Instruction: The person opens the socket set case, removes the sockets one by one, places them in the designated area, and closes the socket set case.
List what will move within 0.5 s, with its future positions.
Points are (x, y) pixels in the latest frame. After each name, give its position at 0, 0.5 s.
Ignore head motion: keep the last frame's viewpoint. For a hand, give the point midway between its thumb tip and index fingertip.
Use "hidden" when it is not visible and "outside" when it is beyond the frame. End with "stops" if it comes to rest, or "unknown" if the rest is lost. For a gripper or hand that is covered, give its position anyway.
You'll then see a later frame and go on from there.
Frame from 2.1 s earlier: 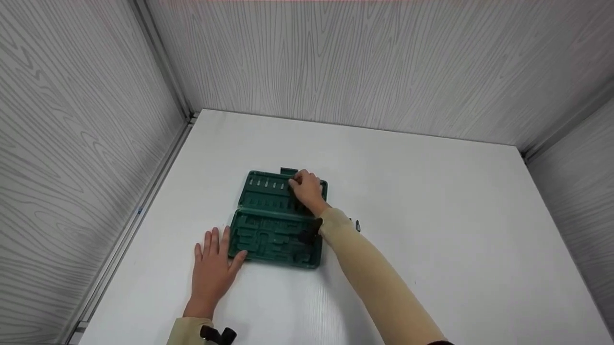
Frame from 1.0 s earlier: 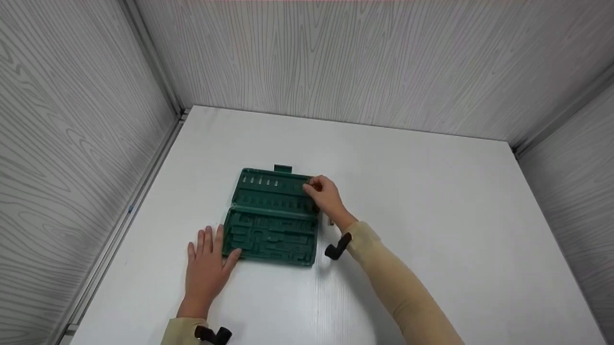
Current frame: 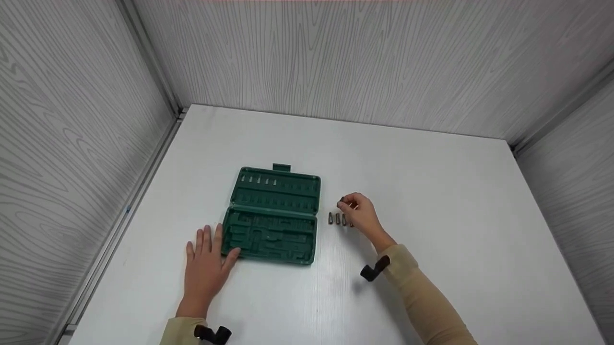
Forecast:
small metal bit socket: (342, 201) (358, 212)
right hand: (336, 199) (352, 210)

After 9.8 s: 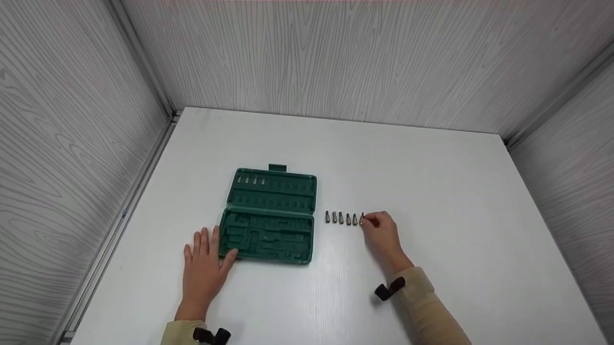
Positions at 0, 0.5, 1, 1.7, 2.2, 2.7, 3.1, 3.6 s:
right hand: (358, 215) (360, 213) (348, 209) (312, 202) (286, 193) (270, 181) (265, 173) (258, 174)

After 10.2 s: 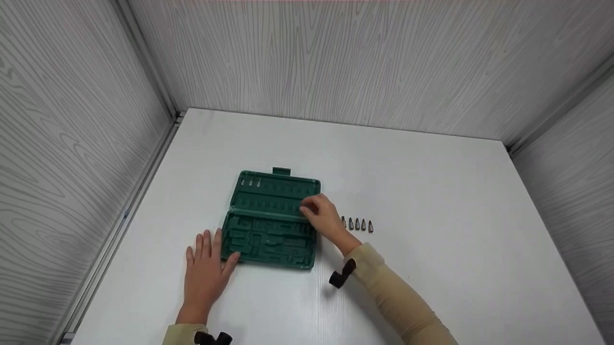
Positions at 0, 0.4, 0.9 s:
right hand: (297, 201) (278, 197) unknown

